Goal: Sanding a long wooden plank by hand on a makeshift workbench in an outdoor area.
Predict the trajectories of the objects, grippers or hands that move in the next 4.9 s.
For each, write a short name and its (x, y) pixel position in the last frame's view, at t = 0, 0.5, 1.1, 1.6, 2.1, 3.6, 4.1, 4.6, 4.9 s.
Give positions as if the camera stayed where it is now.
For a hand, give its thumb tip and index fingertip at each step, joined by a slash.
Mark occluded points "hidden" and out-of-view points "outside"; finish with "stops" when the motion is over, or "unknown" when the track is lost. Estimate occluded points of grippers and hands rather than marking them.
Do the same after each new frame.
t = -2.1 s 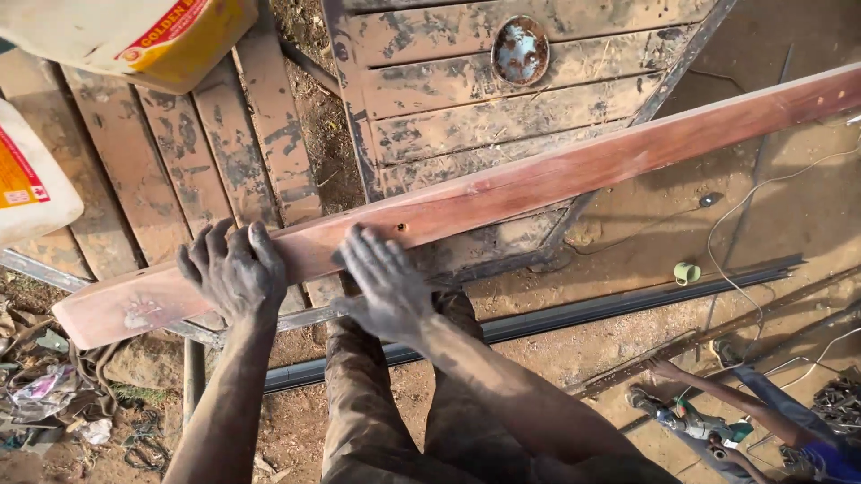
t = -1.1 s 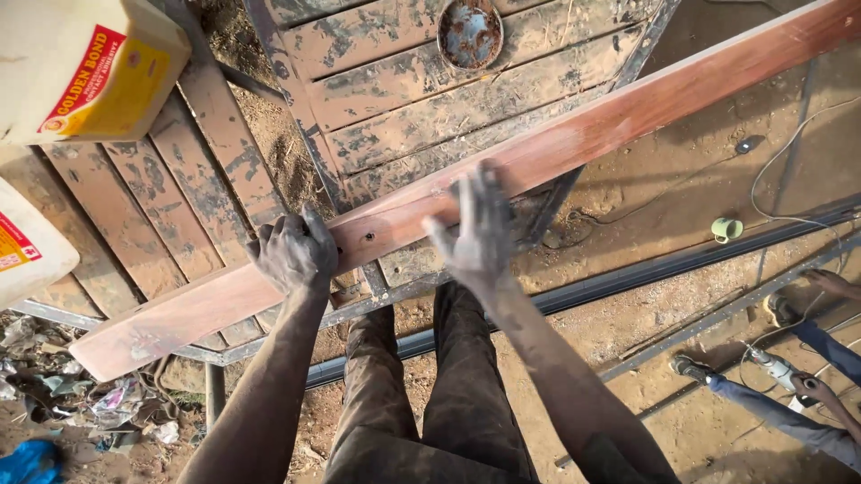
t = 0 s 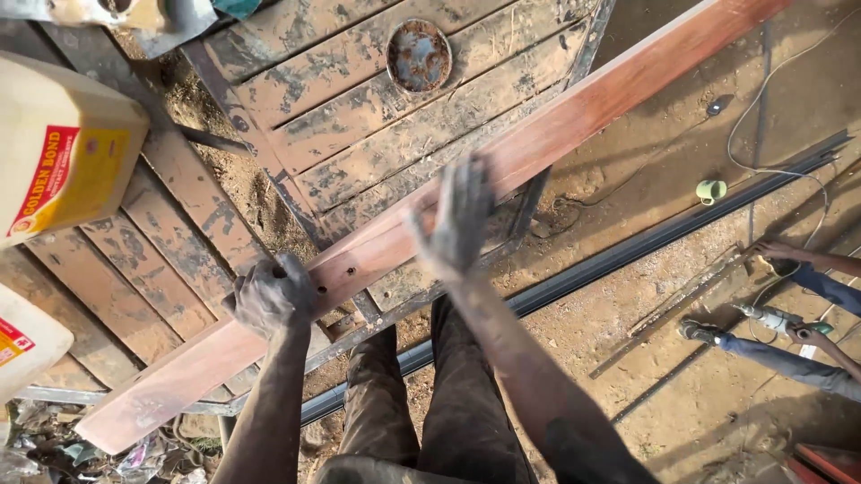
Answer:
long reddish wooden plank: (498, 167) (493, 161) (467, 184) (394, 235) (296, 306) (501, 160) (509, 168) (448, 221) (531, 167)
small dark piece of sandpaper: (468, 181) (496, 160) (528, 136) (307, 277) (73, 427) (521, 157) (624, 90) (713, 44) hidden
left hand: (282, 255)/(281, 271) (292, 246)/(292, 262) (340, 226)/(337, 233) (207, 316)/(161, 338) (68, 453)/(52, 467) (400, 203)/(385, 216) (510, 207)/(477, 152) (421, 274)/(380, 232) (537, 200)/(508, 155)
right hand: (405, 205)/(451, 158) (530, 108)/(574, 69) (464, 151)/(486, 138) (501, 129)/(498, 112) outside/(42, 439) (491, 191)/(485, 146) (562, 88)/(585, 84) (647, 35)/(661, 32) (591, 112)/(604, 83)

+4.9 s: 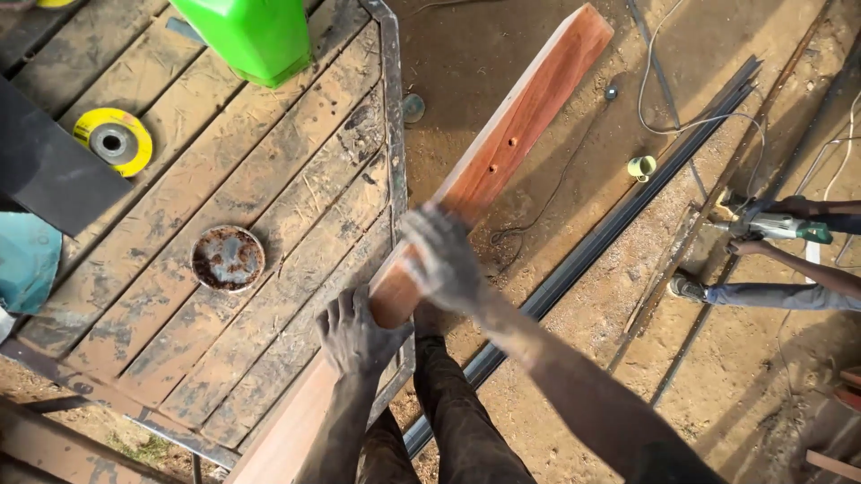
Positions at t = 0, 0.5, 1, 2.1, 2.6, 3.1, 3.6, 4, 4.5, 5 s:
long reddish wooden plank: (390, 298) (413, 259) (432, 241) (432, 238) (439, 229) (437, 228) (442, 225) (439, 224) (440, 229) (433, 249)
left hand: (406, 329)/(363, 297) (415, 318)/(364, 286) (414, 311)/(364, 278) (411, 315)/(364, 286) (412, 309)/(365, 286) (413, 308)/(366, 287) (416, 304)/(369, 283) (411, 312)/(365, 287) (416, 316)/(365, 290) (415, 318)/(364, 293)
right hand: (404, 254)/(405, 224) (447, 185)/(457, 144) (470, 140)/(487, 105) (516, 84)/(550, 40) (525, 67)/(566, 24) (552, 40)/(599, 14) (526, 49)/(586, 16) (510, 79)/(570, 35) (529, 69)/(577, 28) (473, 185)/(502, 119)

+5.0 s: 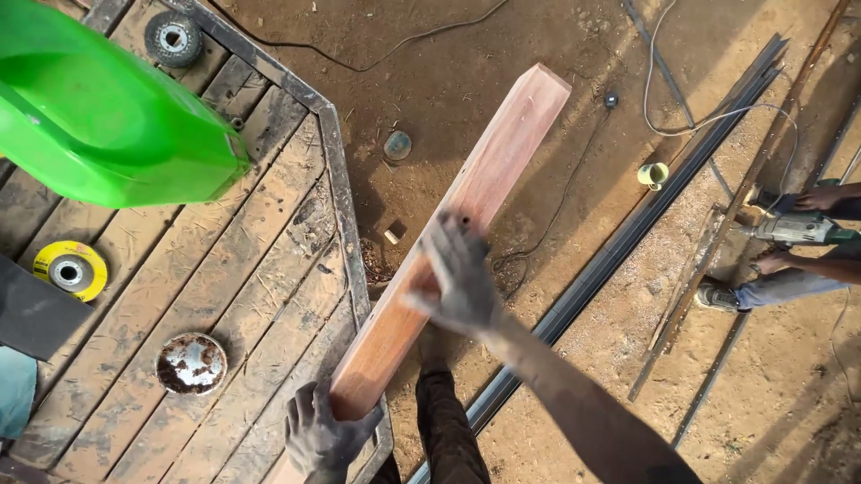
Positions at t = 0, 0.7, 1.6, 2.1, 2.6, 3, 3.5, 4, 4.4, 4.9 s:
long reddish wooden plank: (397, 323) (386, 334) (364, 377) (355, 389) (307, 459) (299, 471) (301, 469) (297, 482) (301, 481) (322, 435)
small dark piece of sandpaper: hidden hidden (541, 114) (492, 172) outside (390, 329) outside outside outside hidden
left hand: (379, 400)/(325, 378) (386, 402)/(330, 370) (388, 407)/(334, 375) (385, 406)/(328, 378) outside outside outside outside outside (282, 437)/(295, 438)
right hand: (409, 284)/(434, 214) (424, 247)/(451, 190) (474, 140)/(517, 87) (447, 202)/(477, 147) outside (351, 365)/(373, 311) outside outside/(280, 479) outside/(273, 478) (332, 429)/(324, 396)

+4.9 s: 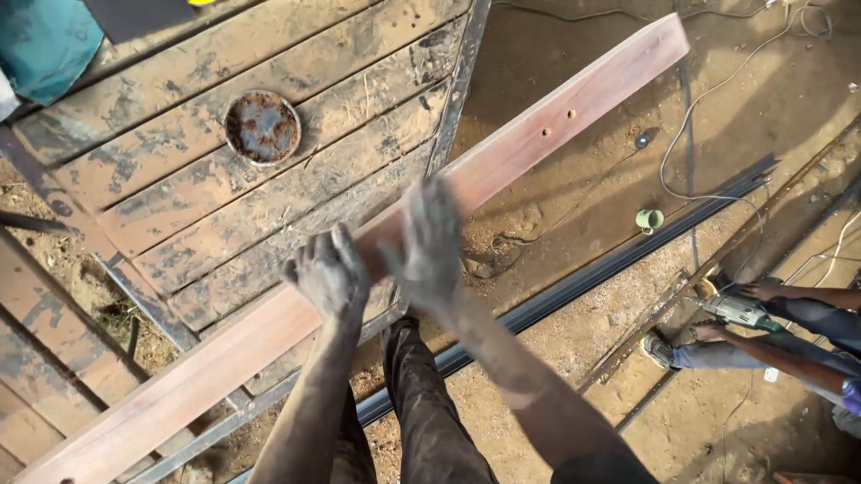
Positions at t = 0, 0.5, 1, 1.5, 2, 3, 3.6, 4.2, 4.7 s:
long reddish wooden plank: (370, 249) (442, 199) (447, 202) (340, 271) (222, 365) (180, 383) (139, 403) outside outside
left hand: (336, 228)/(336, 245) (412, 179)/(385, 205) (409, 169)/(386, 206) (209, 356)/(124, 365) outside outside outside outside outside
right hand: (391, 238)/(410, 193) (640, 11)/outside (632, 21)/(684, 0) (507, 133)/(544, 92) outside (135, 421)/(167, 334) (81, 439)/(88, 393) outside outside

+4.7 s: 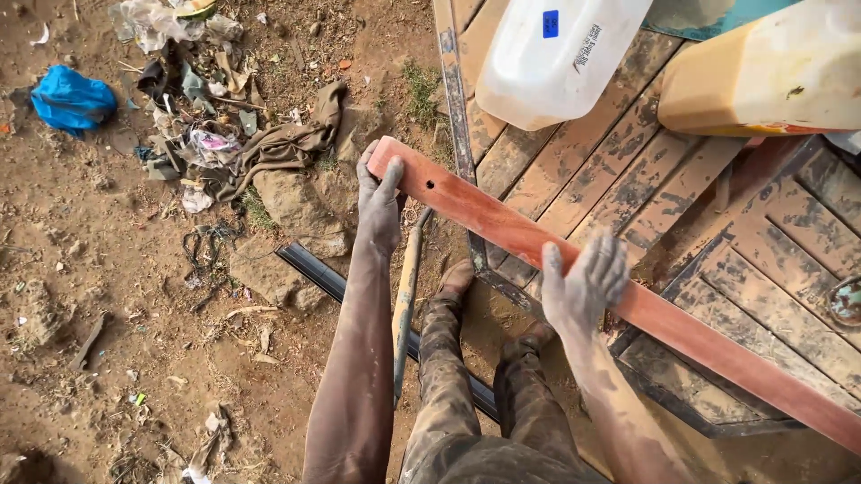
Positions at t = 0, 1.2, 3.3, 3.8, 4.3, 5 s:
long reddish wooden plank: (646, 311) (760, 370) hidden hidden outside (807, 413)
left hand: (394, 158)/(377, 140) (726, 376)/(727, 330) unknown
right hand: (530, 243)/(576, 219) outside outside outside outside outside

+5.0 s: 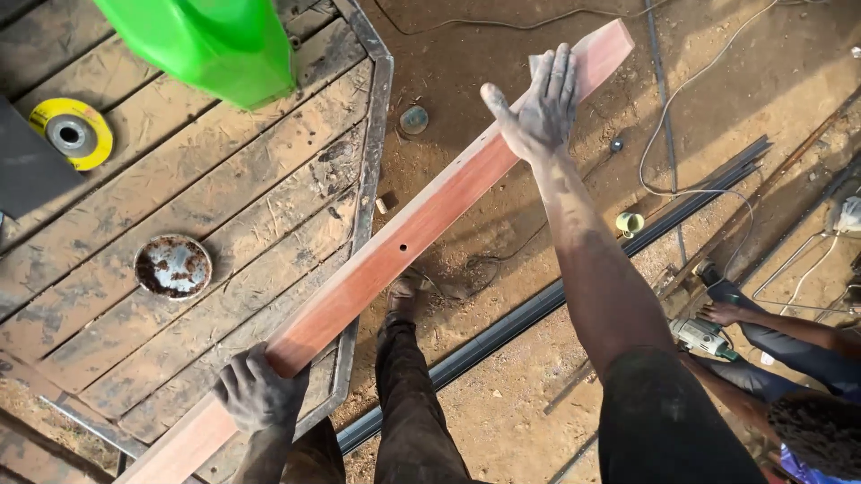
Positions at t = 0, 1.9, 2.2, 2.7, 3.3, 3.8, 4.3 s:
long reddish wooden plank: (357, 285) (198, 450) outside (201, 449) (257, 384) outside outside
left hand: (313, 360)/(262, 356) (228, 456)/(158, 459) outside outside outside outside outside

